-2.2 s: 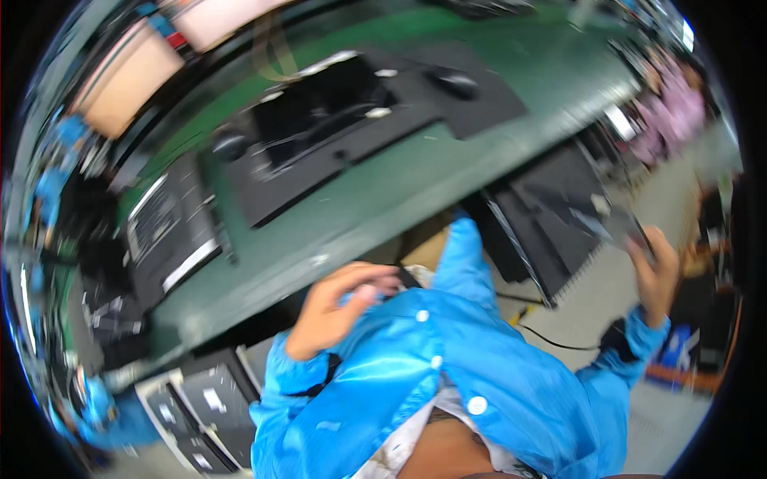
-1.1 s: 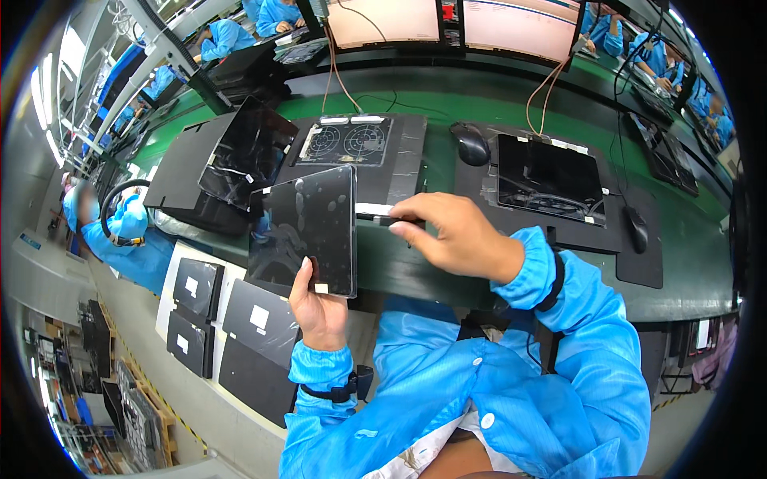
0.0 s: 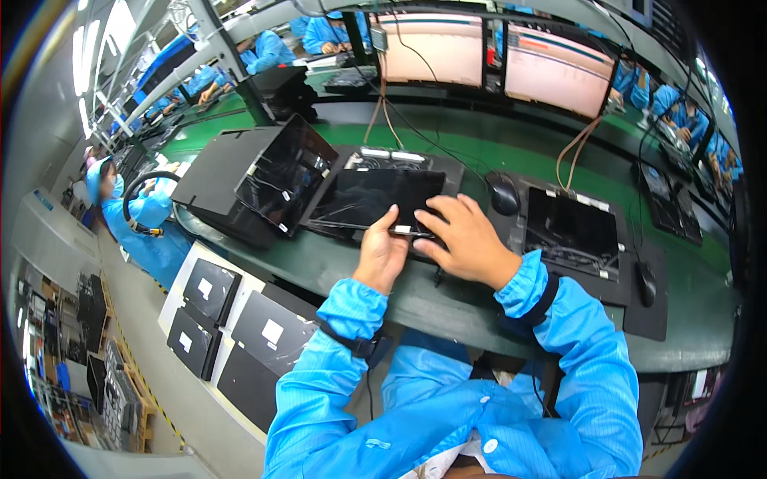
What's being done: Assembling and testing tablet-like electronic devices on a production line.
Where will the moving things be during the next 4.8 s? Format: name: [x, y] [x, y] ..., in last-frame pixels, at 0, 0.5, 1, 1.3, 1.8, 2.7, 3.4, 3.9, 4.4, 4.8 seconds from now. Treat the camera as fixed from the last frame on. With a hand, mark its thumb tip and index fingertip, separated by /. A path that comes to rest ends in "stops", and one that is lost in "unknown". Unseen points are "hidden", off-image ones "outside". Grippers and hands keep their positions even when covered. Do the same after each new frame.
film-wrapped tablet: [379, 200] [385, 185] stops
film-wrapped tablet: [683, 218] [683, 218] [683, 218] [683, 218] [683, 218] [673, 187] [707, 278] [691, 329] hidden hidden
film-wrapped tablet: [657, 198] [657, 198] [657, 198] [657, 198] [657, 198] [626, 178] [680, 233] [690, 273] hidden hidden
black foam tray: [670, 210] [670, 210] [670, 210] [670, 210] [670, 210] [660, 180] [697, 258] [689, 304] hidden hidden
black pen: [440, 274] [440, 274] [440, 274] [440, 274] [440, 274] [440, 274] [440, 274] [440, 274] [450, 263] [360, 332]
black cable with dark plug: [431, 216] [441, 196] [444, 202] hidden hidden hidden hidden hidden hidden hidden
left hand: [391, 206]/[399, 200] [381, 220]/[365, 209] [361, 225]/[343, 188] [341, 220]/[327, 183] [376, 278]/[371, 269] [378, 291]/[374, 281] [376, 284]/[375, 277] [403, 303]/[403, 291] [314, 363]/[274, 350] [326, 371]/[286, 351]
right hand: [424, 242]/[423, 212] [424, 234]/[420, 213] [427, 236]/[424, 223] [419, 263]/[419, 247] [672, 214]/[668, 219] [671, 213]/[673, 229] [701, 310]/[695, 311] [680, 363]/[675, 375] [462, 273]/[451, 267] [358, 317]/[358, 308]

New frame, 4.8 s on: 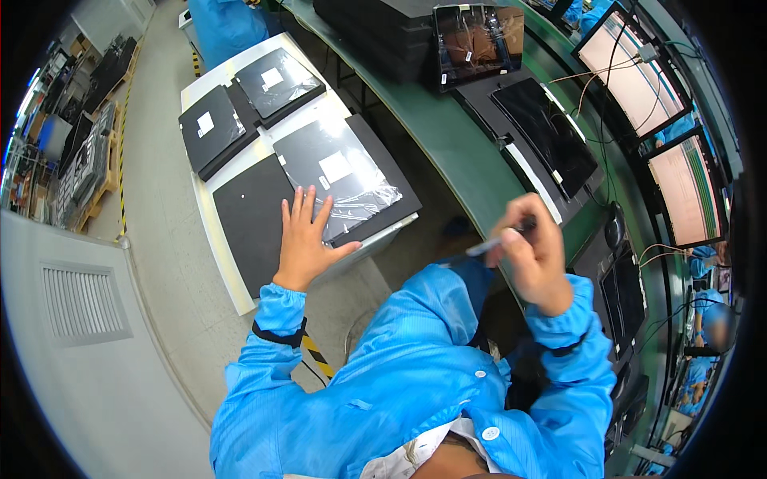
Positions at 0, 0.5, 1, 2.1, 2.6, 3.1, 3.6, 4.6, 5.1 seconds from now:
film-wrapped tablet: [623, 299] [623, 299] [623, 299] [623, 299] [623, 299] [623, 299] [632, 310] [467, 237] [396, 242]
black pen: [489, 244] [360, 175] [369, 188] [402, 200] [501, 216] [555, 265] [555, 265] [511, 313] [545, 322]
black cable with white plug: [633, 341] [633, 341] [633, 341] [633, 341] [633, 341] [626, 334] [642, 354] [613, 349] [613, 349]
left hand: [356, 245]/[329, 197] [356, 247]/[332, 205] [364, 241]/[309, 191] [347, 254]/[327, 196] [404, 235]/[409, 197] [578, 327]/[605, 303] [605, 301]/[630, 306] [440, 275]/[438, 238] [359, 252]/[361, 230]
right hand: [501, 229]/[503, 220] [350, 175]/[358, 168] [348, 186]/[347, 186] [397, 188]/[402, 176] [494, 248]/[505, 223] [621, 338]/[628, 330] [639, 356]/[647, 353] [479, 304]/[483, 290] [521, 299]/[523, 280]

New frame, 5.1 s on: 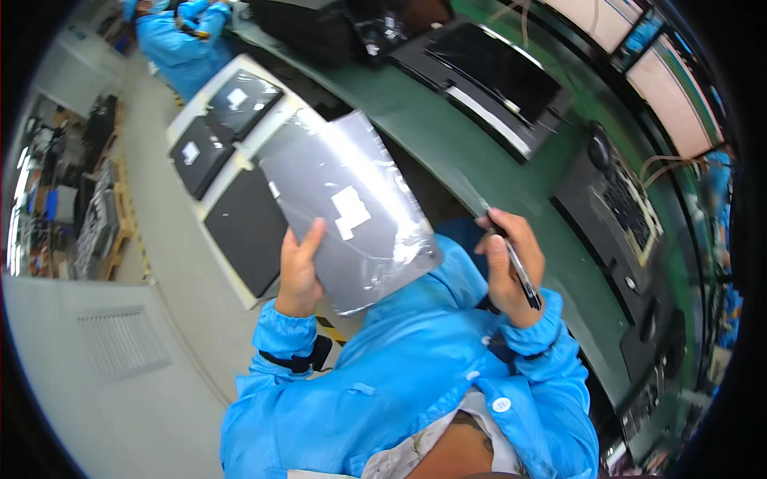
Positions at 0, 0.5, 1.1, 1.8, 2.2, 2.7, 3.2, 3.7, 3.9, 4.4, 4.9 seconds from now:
film-wrapped tablet: [348, 211] [249, 226] hidden hidden hidden hidden [514, 330] stops
film-wrapped tablet: [641, 407] [641, 407] [641, 407] [641, 407] [641, 407] [648, 395] [609, 245] [556, 169] [556, 175] [563, 185] [625, 185]
black pen: [512, 257] [525, 183] [553, 216] stops
black cable with white plug: [630, 284] [630, 284] [630, 284] [630, 284] [630, 284] [630, 284] [639, 280] [601, 250] [600, 241] [593, 256] [625, 245]
left hand: [321, 229]/[323, 209] [228, 226]/[211, 230] [515, 216]/[542, 179] [522, 220]/[548, 186] [526, 223]/[552, 202] [550, 322]/[572, 316] [583, 234]/[588, 227] [506, 162]/[520, 153] [507, 165]/[521, 159] [519, 174]/[531, 170] [592, 190]/[593, 186]
right hand: [486, 239]/[485, 218] [526, 214]/[533, 216] [648, 336]/[654, 338] [631, 314]/[650, 303] [632, 379]/[646, 391] [636, 391]/[643, 395] [625, 308]/[638, 296] [609, 268]/[614, 253] [608, 257]/[613, 247] [603, 269]/[604, 260] [630, 258]/[624, 231]

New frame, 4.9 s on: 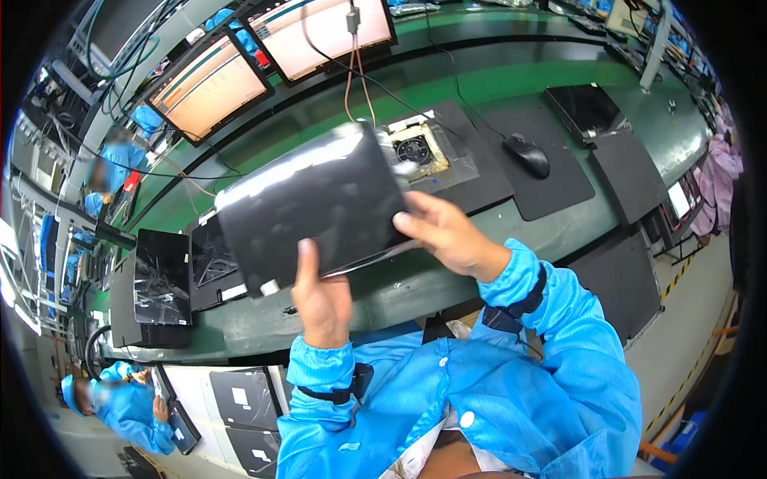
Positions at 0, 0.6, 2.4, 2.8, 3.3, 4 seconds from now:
film-wrapped tablet: [258, 453] [258, 453] [262, 459] [210, 431] hidden hidden
film-wrapped tablet: [314, 207] [406, 170] stops
film-wrapped tablet: [243, 398] [243, 398] [224, 415] [203, 389] [196, 391] [185, 393]
black foam tray: [252, 428] [252, 428] [248, 430] [208, 409] hidden hidden
black cable with white plug: [405, 198] [469, 142] stops
left hand: [310, 247]/[321, 230] [380, 235]/[349, 188] [297, 412]/[270, 413] [229, 412]/[213, 406] [257, 367]/[258, 363] [450, 350]/[454, 330]
right hand: [404, 215]/[390, 194] [468, 157]/[462, 162] [361, 273]/[347, 254] [397, 299]/[386, 275] [630, 309]/[640, 321] [630, 307]/[629, 309]

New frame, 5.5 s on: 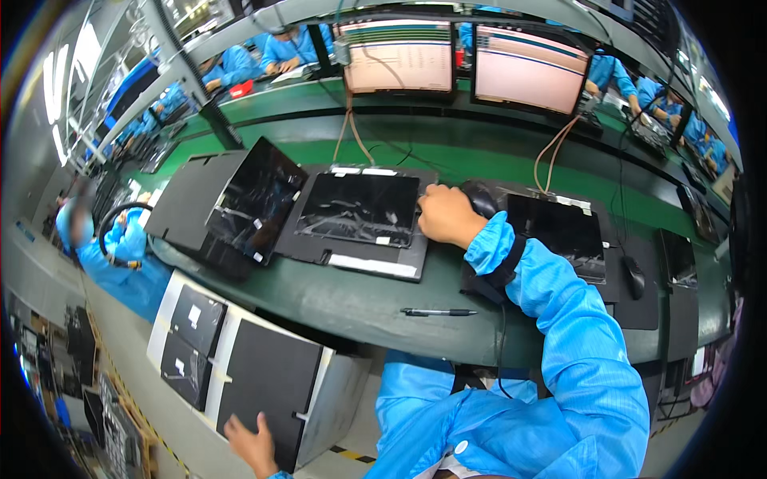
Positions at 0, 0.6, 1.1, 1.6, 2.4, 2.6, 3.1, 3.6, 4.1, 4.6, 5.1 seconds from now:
film-wrapped tablet: [360, 208] [342, 219] [261, 377] [255, 363] stops
film-wrapped tablet: [678, 259] [678, 259] [678, 259] [678, 259] [678, 249] [642, 227] [322, 316] [298, 293] [304, 296] [303, 301] [302, 306]
black cable with dark plug: [422, 206] [439, 188] [437, 216] [437, 216] [437, 216] [437, 216] [434, 218] [388, 267] [366, 292] [367, 301] [379, 309]
left hand: [261, 418]/[235, 415] [327, 243]/[322, 227] [231, 373]/[239, 369] [238, 371]/[218, 366] [477, 348]/[485, 335] [497, 266]/[535, 288] [315, 348]/[316, 316] [283, 326]/[287, 319] [288, 330]/[293, 311] [288, 334]/[293, 316] [295, 341]/[299, 316]
right hand: [422, 216]/[426, 207] [441, 196]/[447, 154] [461, 212]/[464, 185] [444, 206]/[455, 174] [672, 256]/[677, 248] [655, 288]/[658, 278] [443, 221]/[442, 213] [403, 274]/[395, 258] [382, 304]/[377, 288] [386, 307]/[379, 293] [391, 316]/[386, 305]

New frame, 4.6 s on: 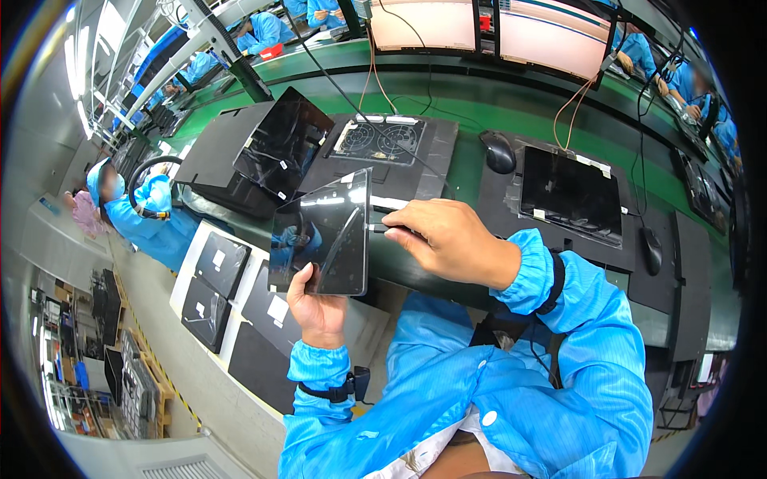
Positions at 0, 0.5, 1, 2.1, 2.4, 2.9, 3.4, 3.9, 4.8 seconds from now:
film-wrapped tablet: [321, 236] [320, 239] [345, 223] [392, 160] [387, 153] stops
black foam tray: [693, 284] [693, 284] [693, 284] [693, 284] [693, 284] [693, 284] [693, 284] [684, 368] [624, 399]
black cable with dark plug: [378, 228] [388, 237] [418, 188] [420, 123] hidden hidden hidden hidden hidden
left hand: [304, 268]/[310, 251] [310, 273]/[316, 250] [365, 281]/[353, 244] [368, 213]/[359, 200] [367, 195]/[337, 156] [360, 191]/[339, 155] [353, 218]/[349, 199] [475, 239]/[479, 230] [485, 256]/[488, 252]
right hand: [395, 237]/[390, 222] [400, 246]/[396, 235] [392, 197]/[393, 200] [411, 130]/[423, 127] [422, 210]/[414, 171] [409, 196]/[409, 175] [636, 250]/[654, 229] [638, 430]/[654, 421] [580, 435]/[592, 431]

